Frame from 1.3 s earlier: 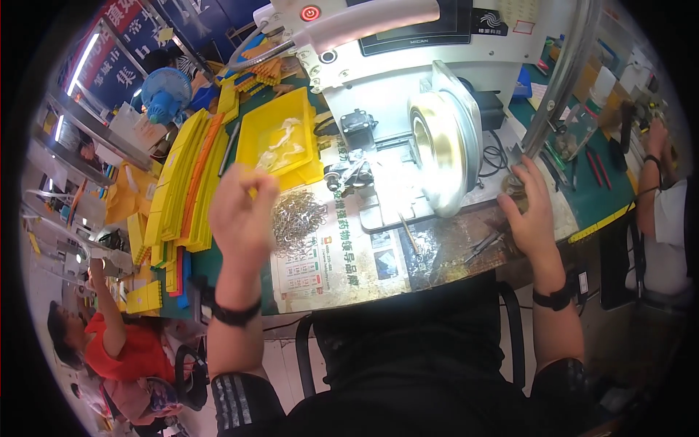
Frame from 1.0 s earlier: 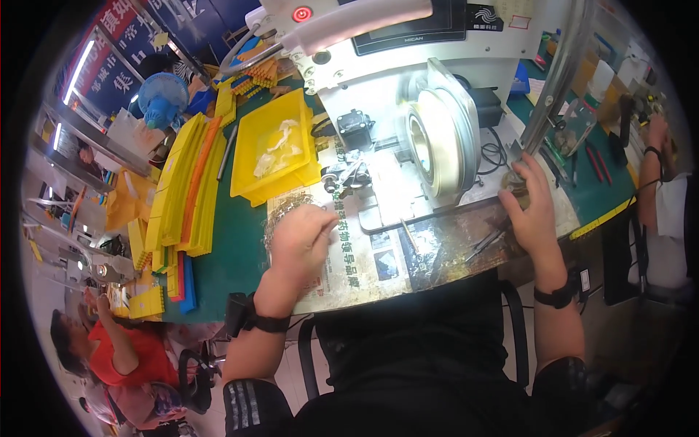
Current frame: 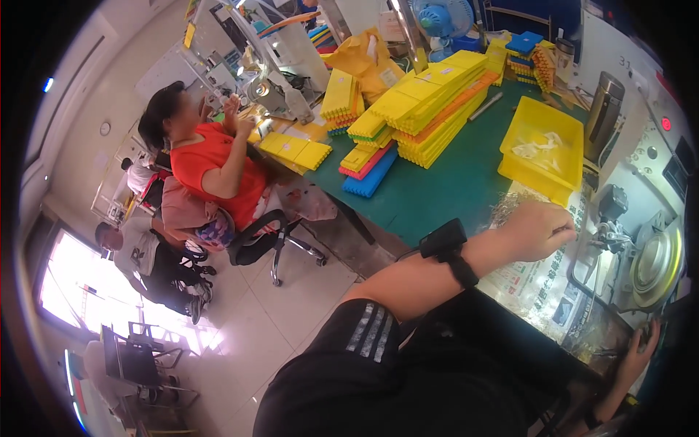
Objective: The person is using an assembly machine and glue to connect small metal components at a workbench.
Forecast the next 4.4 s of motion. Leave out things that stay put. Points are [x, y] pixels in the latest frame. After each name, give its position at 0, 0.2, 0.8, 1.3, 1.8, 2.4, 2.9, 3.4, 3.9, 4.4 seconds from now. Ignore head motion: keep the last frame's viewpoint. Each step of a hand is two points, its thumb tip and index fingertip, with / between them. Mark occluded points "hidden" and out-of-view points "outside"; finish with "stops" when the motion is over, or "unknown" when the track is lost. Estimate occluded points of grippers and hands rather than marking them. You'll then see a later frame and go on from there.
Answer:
small metal thread snips: [609, 355] [609, 355] [609, 355] [609, 355] [609, 355] [609, 355] [609, 355] [609, 355] [602, 353] [628, 263]
left hand: [571, 235]/[566, 233] [575, 242]/[571, 238] [545, 256]/[548, 249] [416, 265]/[417, 247] [414, 284]/[421, 270] [510, 278]/[512, 273] [541, 248]/[534, 248] [534, 192]/[530, 186] [583, 220]/[591, 222] [620, 239]/[616, 244]
right hand: [642, 332]/[654, 321] [643, 339]/[655, 327] [640, 336]/[653, 325] [639, 334]/[652, 322] [638, 333]/[652, 322] [640, 334]/[653, 323] [635, 338]/[649, 325] [610, 354]/[617, 343] [599, 359]/[608, 356] [618, 268]/[602, 274]

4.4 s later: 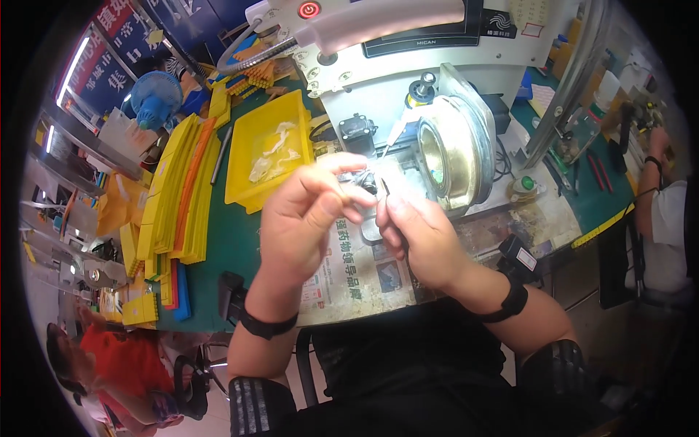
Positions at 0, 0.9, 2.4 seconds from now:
small metal thread snips: [384, 193] [434, 248] [498, 245]
left hand: [335, 194]/[344, 198] [255, 139]/[251, 139] [391, 240]/[388, 237]
right hand: [389, 200]/[377, 224] [436, 263]/[440, 254] [418, 234]/[411, 240]

